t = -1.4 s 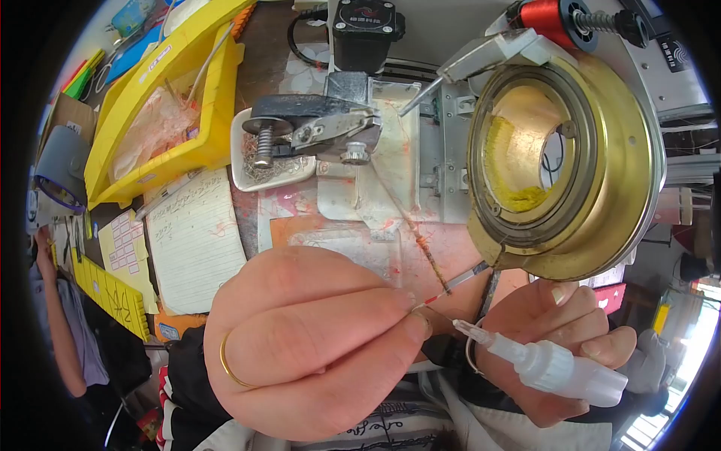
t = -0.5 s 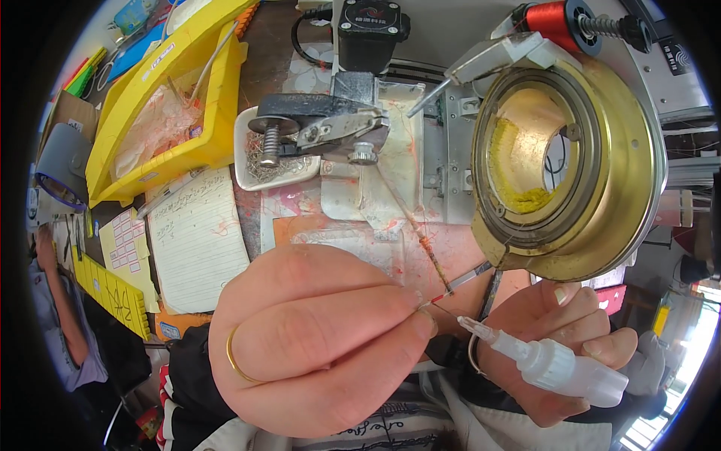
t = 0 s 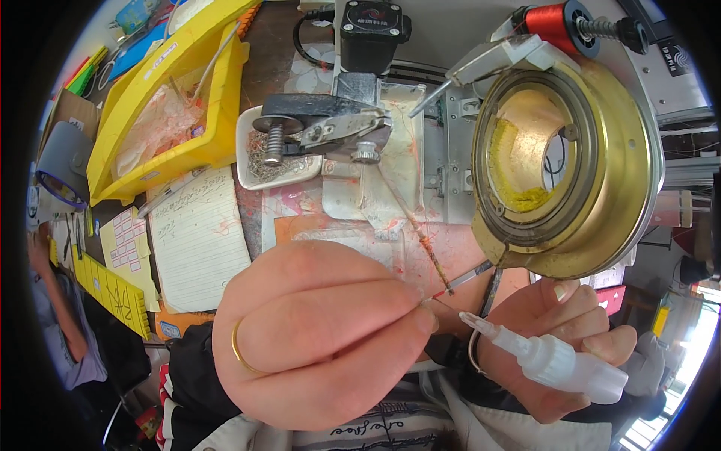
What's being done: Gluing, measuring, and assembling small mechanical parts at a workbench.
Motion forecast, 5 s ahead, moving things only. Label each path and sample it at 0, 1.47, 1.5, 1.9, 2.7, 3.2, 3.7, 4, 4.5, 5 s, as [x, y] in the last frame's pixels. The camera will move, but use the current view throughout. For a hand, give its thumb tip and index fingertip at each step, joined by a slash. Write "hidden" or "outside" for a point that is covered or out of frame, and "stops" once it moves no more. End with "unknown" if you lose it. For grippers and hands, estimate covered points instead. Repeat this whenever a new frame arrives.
small white glue bottle: [554, 363] [644, 248] stops
long black flat blade: [491, 293] [491, 293] [491, 293] [494, 305] [519, 361] [486, 348] [474, 343] [473, 341] [524, 323] [503, 305]
fishhook with red wrapping and line: [431, 298] [395, 249] [393, 253] [391, 256] [429, 286] [425, 287] [422, 284] [419, 283] [420, 248] [419, 16]
left hand: [387, 315]/[410, 329] [359, 243]/[380, 259] [367, 242]/[389, 258] [367, 246]/[381, 262] [376, 286]/[398, 312] [403, 295]/[404, 305] [402, 293]/[402, 301] [399, 289]/[400, 299] [384, 254]/[408, 267] [380, 27]/[360, 1]
right hand: [576, 415]/[587, 356] [597, 291]/[605, 280] [567, 301]/[575, 292] [498, 298]/[505, 282] [485, 433]/[515, 386] [448, 381]/[461, 370] [444, 374]/[451, 364] [452, 369]/[451, 361] [518, 314]/[527, 301] [583, 287]/[612, 263]

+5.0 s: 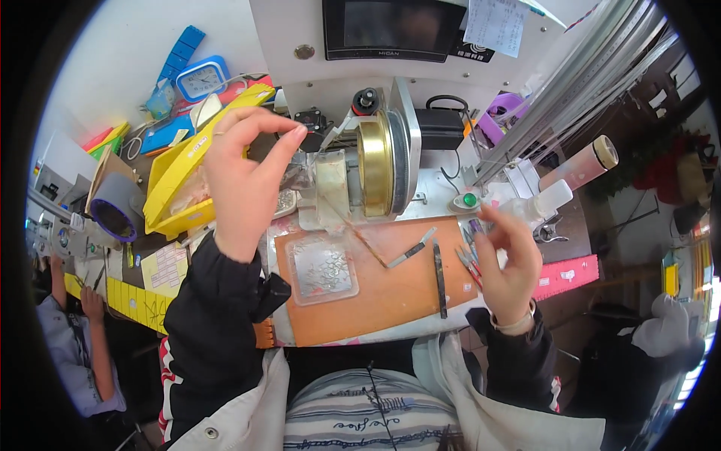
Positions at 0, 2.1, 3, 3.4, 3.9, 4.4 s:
fishhook with red wrapping and line: [306, 129] [475, 311] [338, 235] [316, 235] hidden hidden
right hand: [478, 237]/[483, 208] [489, 319]/[489, 308] [489, 231]/[507, 196] [501, 177]/[514, 160] [519, 303]/[526, 280] [557, 369]/[566, 360]

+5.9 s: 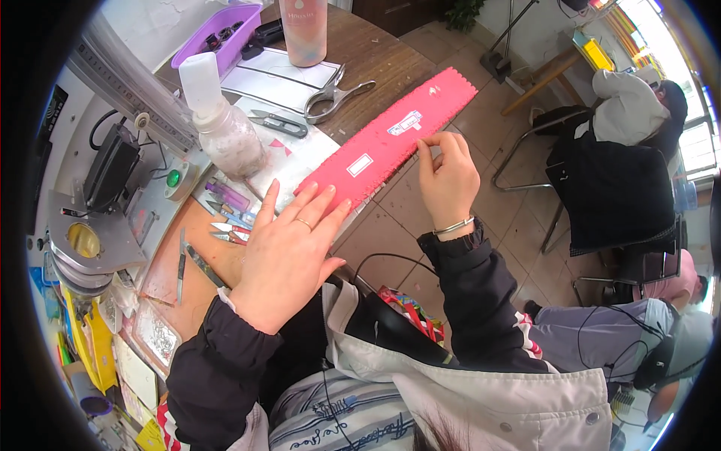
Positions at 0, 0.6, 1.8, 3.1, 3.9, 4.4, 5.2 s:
bare silver fishhook: hidden hidden hidden [65, 310] [71, 298] [72, 284] [80, 291]
left hand: [336, 260]/[345, 204] [340, 249]/[333, 193] [169, 319]/[162, 317] [70, 327]/[63, 327] [69, 309]/[62, 305] [72, 297]/[65, 294] [79, 302]/[74, 303]
right hand: [423, 145]/[429, 147] [434, 153]/[440, 141] [220, 337]/[185, 326] [111, 333]/[119, 339] [90, 290]/[92, 296] [80, 286]/[83, 285] [95, 300]/[97, 287]

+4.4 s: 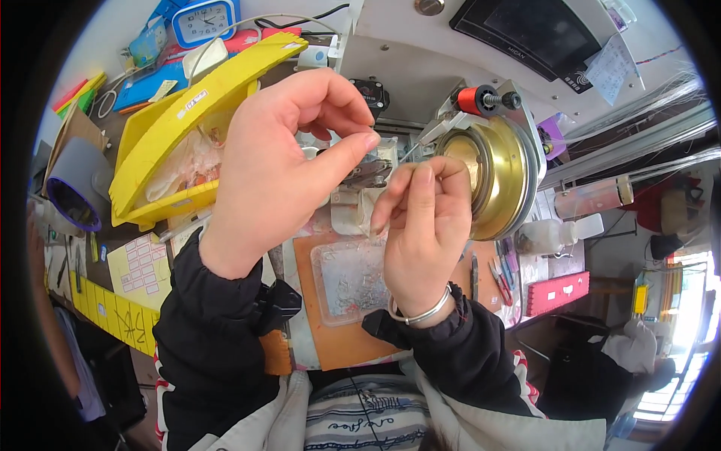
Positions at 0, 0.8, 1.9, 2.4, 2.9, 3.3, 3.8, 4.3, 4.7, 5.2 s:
bare silver fishhook: [376, 131] [393, 163] [386, 167] [394, 170] [402, 167] [402, 167] hidden hidden hidden hidden
left hand: [368, 144]/[362, 121] [370, 164]/[373, 157] [318, 218]/[292, 147] [336, 244]/[313, 182] [335, 242]/[317, 180] [333, 222]/[333, 186] [359, 215]/[380, 190] [331, 315]/[352, 314] [383, 345]/[416, 341] [538, 358]/[543, 314]
right hand: [420, 171]/[416, 172] [401, 200]/[394, 183] [393, 165]/[397, 167] [398, 172]/[405, 170] [400, 223]/[382, 223] [406, 229]/[392, 215] [381, 233]/[374, 229] [584, 235]/[608, 227] [626, 234]/[623, 225] [587, 314]/[577, 299]

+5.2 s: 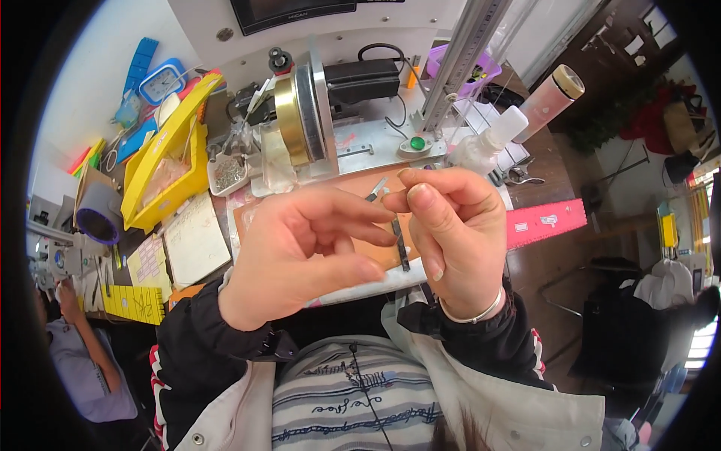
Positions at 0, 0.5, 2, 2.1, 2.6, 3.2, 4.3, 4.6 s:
left hand: [370, 259]/[381, 212] [347, 268]/[351, 259] [236, 172]/[225, 137] [254, 156]/[242, 121] [278, 128]/[275, 119] [224, 149]/[221, 146] [202, 163]/[191, 131] [224, 175]/[227, 135]
right hand: [422, 193]/[402, 179] [507, 156]/[490, 131] [384, 105]/[383, 102] [346, 106]/[342, 106] [321, 121]/[314, 116] [366, 114]/[362, 108] [400, 129]/[392, 111] [441, 143]/[437, 130]

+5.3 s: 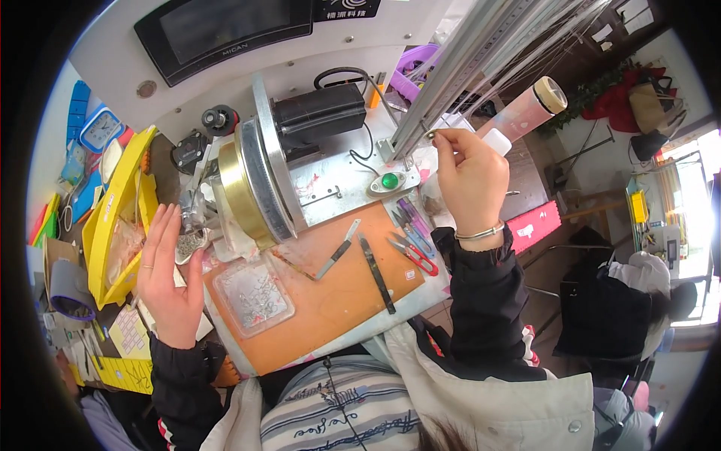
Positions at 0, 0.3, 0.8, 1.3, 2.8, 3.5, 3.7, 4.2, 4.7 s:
left hand: [189, 253]/[176, 210] [192, 252]/[175, 209] [193, 250]/[170, 204] [165, 212]/[173, 182] [185, 194]/[186, 180] [217, 277]/[218, 262] [213, 279]/[212, 269] [201, 256]/[203, 255] [206, 254]/[208, 252]
right hand: [442, 137]/[441, 138] [426, 150]/[432, 145] [266, 330]/[250, 276] [220, 222]/[214, 213] [229, 194]/[223, 200] [246, 301]/[247, 301] [305, 279]/[283, 264] [309, 267]/[287, 256] [298, 284]/[277, 264]

